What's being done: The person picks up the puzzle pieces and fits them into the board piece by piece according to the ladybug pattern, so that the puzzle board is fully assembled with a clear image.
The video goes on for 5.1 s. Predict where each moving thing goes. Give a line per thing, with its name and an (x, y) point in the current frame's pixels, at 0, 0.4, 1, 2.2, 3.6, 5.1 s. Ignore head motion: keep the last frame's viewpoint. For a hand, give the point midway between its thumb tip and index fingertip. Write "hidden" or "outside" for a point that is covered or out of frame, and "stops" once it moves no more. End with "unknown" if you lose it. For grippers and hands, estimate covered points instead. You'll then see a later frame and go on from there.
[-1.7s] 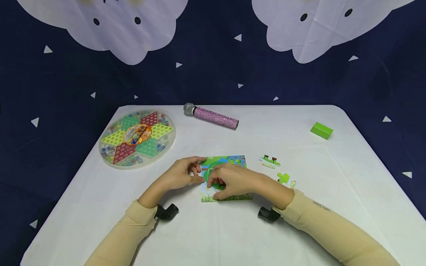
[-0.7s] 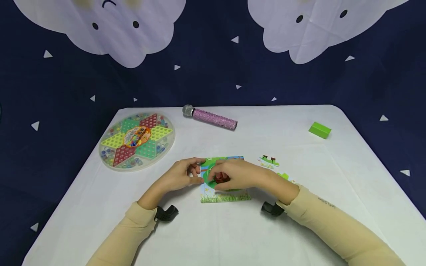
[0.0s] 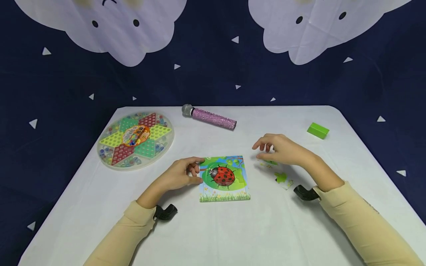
puzzle piece with grass and ladybug legs: (268, 163) (268, 163) (268, 161) (266, 163) (247, 173) (229, 197)
right hand: (256, 154) (267, 155) (267, 163) (266, 164) (248, 174) (229, 200)

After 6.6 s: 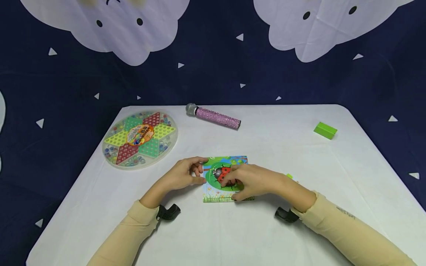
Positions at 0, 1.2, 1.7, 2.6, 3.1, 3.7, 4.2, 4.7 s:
right hand: (228, 194) (228, 195) (229, 197) (244, 184) (271, 176) (286, 182) (286, 183) (283, 181)

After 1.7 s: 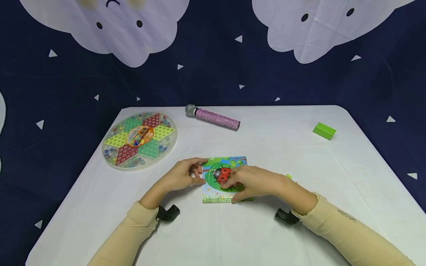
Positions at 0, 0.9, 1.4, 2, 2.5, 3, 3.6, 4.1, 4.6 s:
green and white corner puzzle piece: (290, 177) (290, 177) (290, 177) (290, 177) (288, 179) (286, 175) (288, 177) (284, 177) (273, 177)
right hand: (228, 197) (243, 185) (270, 176) (285, 183) (285, 183) (282, 181) (287, 182) (282, 183) (272, 182)

